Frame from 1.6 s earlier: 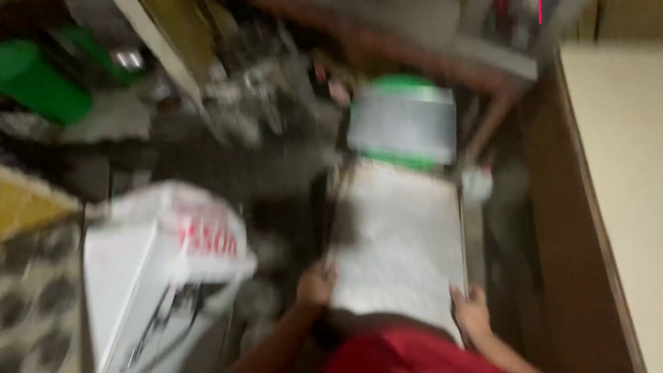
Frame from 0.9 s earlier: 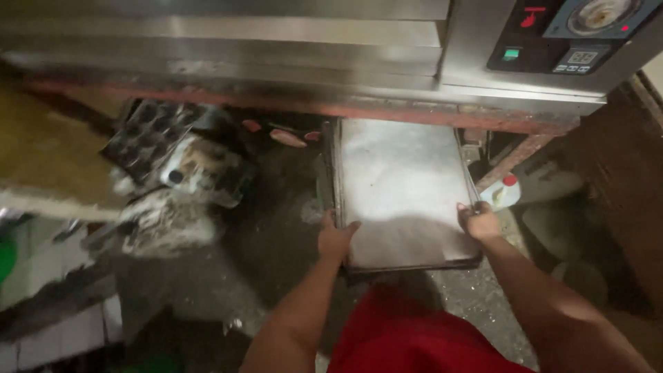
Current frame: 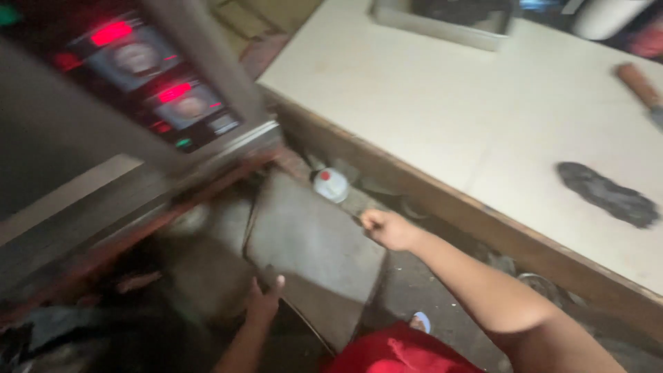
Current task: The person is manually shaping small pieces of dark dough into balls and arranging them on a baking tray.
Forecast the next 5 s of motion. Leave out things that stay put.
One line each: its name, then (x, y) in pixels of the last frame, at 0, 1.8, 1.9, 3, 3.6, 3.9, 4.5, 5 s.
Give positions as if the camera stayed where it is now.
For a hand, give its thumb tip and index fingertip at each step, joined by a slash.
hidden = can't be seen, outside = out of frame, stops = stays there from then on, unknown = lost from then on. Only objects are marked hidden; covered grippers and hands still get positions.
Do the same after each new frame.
worn metal baking tray: (314, 254) (393, 115) (393, 115) (409, 107) stops
log of dark dough: (607, 194) (609, 196) (606, 197) (619, 192) (620, 191) (620, 191) (606, 189) (638, 195)
small dark dough ball: hidden hidden hidden (647, 231) (662, 243) outside outside outside
left hand: (282, 278)/(254, 279) (383, 195)/(393, 183) (384, 195)/(394, 185) (531, 211)/(528, 198) (538, 222)/(529, 208) (615, 215)/(612, 205) (662, 217)/(652, 216) (617, 202)/(615, 191)
right hand: (374, 232)/(373, 229) (613, 239)/(642, 207) (612, 237)/(637, 208) (629, 233)/(647, 219) (646, 262)/(650, 241) outside outside outside

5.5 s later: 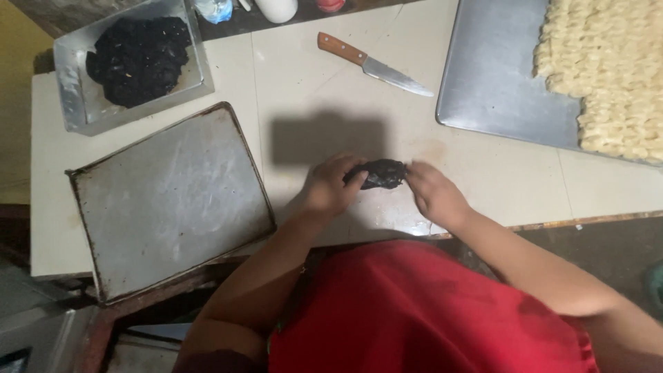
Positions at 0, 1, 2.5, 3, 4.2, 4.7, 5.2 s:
small dark dough ball: hidden hidden (470, 206) (485, 190) hidden hidden hidden
pale dough wrapper bun: hidden hidden (488, 201) (501, 187) (508, 197) (538, 196) (279, 137)
left hand: (365, 171)/(364, 160) (536, 84)/(543, 79) (466, 202)/(472, 186) (480, 185)/(479, 176) (485, 193)/(492, 185) (521, 218)/(529, 201) (293, 140)/(290, 134)
right hand: (410, 186)/(405, 174) (583, 248)/(577, 260) (467, 216)/(465, 191) (484, 198)/(485, 171) (490, 201)/(489, 196) (539, 174)/(542, 162) (529, 220)/(527, 166)

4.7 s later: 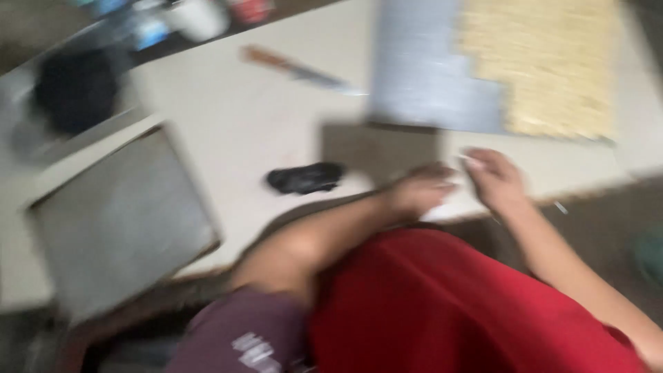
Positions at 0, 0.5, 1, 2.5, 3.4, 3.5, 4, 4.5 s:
log of dark dough: (305, 178) (305, 178) (305, 178) (305, 178) (290, 179) (290, 180) (290, 178) (282, 180)
small dark dough ball: hidden hidden hidden (360, 179) (399, 179) (403, 179) (423, 179) hidden
pale dough wrapper bun: (448, 180) (215, 149) (163, 146) (133, 160) stops
left hand: (452, 203)/(458, 185) (233, 151)/(229, 145) (170, 142)/(169, 142) (343, 194)/(343, 167) (318, 181)/(316, 167) (321, 183)/(321, 167) (297, 185)/(296, 168) (291, 195)/(289, 176)
right hand: (469, 157)/(473, 145) (481, 202)/(473, 149) (409, 183)/(415, 176) (365, 145)/(349, 172) (389, 171)/(396, 161) (370, 165)/(380, 153) (428, 164)/(418, 164) (395, 144)/(393, 159)

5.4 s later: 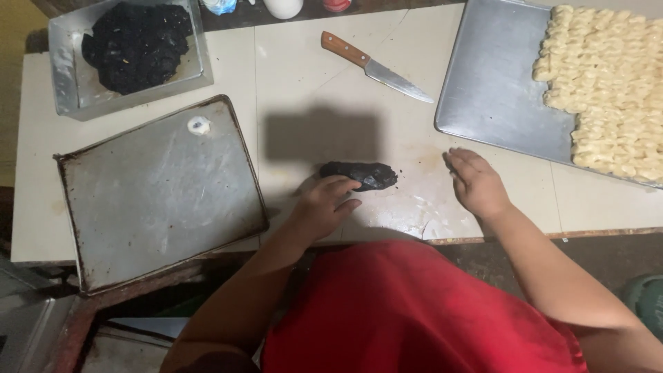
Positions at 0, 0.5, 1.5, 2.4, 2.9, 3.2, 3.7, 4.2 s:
small dark dough ball: hidden (421, 190) (574, 284) (468, 194) (458, 202) (470, 195) (470, 196) (453, 192)
pale dough wrapper bun: hidden hidden hidden (452, 189) (473, 201) (485, 193) (481, 199) (464, 192)
left hand: (357, 201)/(357, 181) (362, 204)/(361, 188) (536, 115)/(542, 112) (441, 182)/(438, 182) (462, 206)/(454, 187) (477, 190)/(483, 183) (476, 202)/(489, 179) (446, 193)/(447, 176)
right hand: (450, 171)/(447, 155) (426, 203)/(416, 190) (588, 274)/(567, 267) (456, 206)/(469, 180) (460, 215)/(463, 194) (473, 202)/(471, 178) (477, 201)/(476, 191) (450, 205)/(457, 181)

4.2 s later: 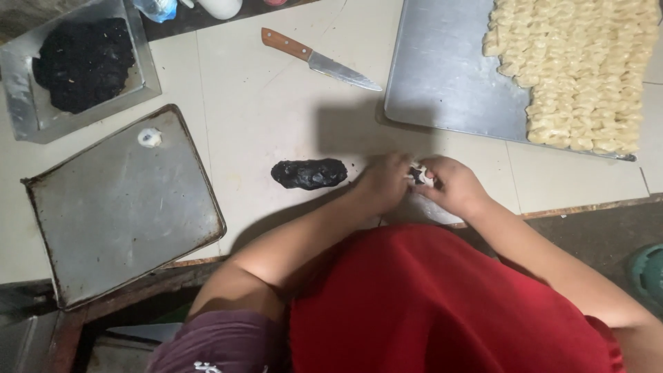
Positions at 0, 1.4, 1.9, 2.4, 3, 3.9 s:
large tray of pale dough pieces: (516, 64) (516, 64) (521, 79) stops
pale dough wrapper bun: (420, 175) (369, 179) (141, 146) (155, 146) (110, 158) (110, 158)
left hand: (410, 178)/(412, 160) (379, 191)/(379, 152) (142, 140)/(133, 136) (157, 142)/(154, 135) (178, 184)/(158, 159) (255, 197)/(250, 168)
right hand: (413, 189)/(420, 164) (496, 152)/(499, 147) unknown

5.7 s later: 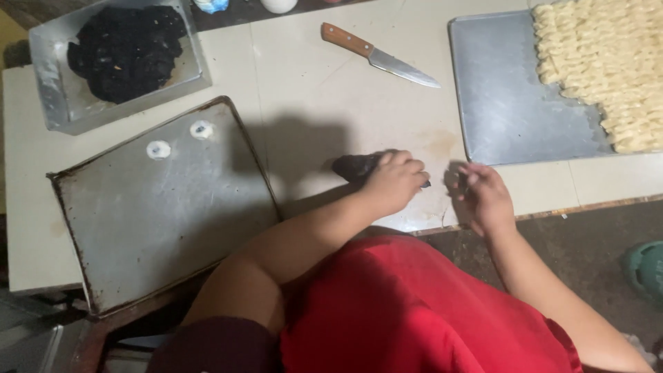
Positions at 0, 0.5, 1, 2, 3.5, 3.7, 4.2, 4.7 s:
small dark dough ball: (463, 181) (469, 169) (486, 156) (579, 259) (483, 193) (488, 180) (499, 177) (465, 178)
pale dough wrapper bun: hidden hidden hidden (534, 86) (486, 189) (491, 175) (501, 177) (466, 182)
left hand: (420, 187)/(425, 180) (397, 163)/(404, 155) (410, 175)/(411, 156) (527, 93)/(528, 92) (473, 191)/(475, 177) (486, 187)/(482, 160) (525, 201)/(523, 158) (467, 177)/(465, 170)
right hand: (467, 175)/(467, 166) (481, 157)/(468, 151) (469, 158)/(474, 149) (592, 261)/(586, 245) (482, 202)/(474, 181) (493, 185)/(493, 164) (497, 195)/(504, 160) (470, 189)/(474, 180)

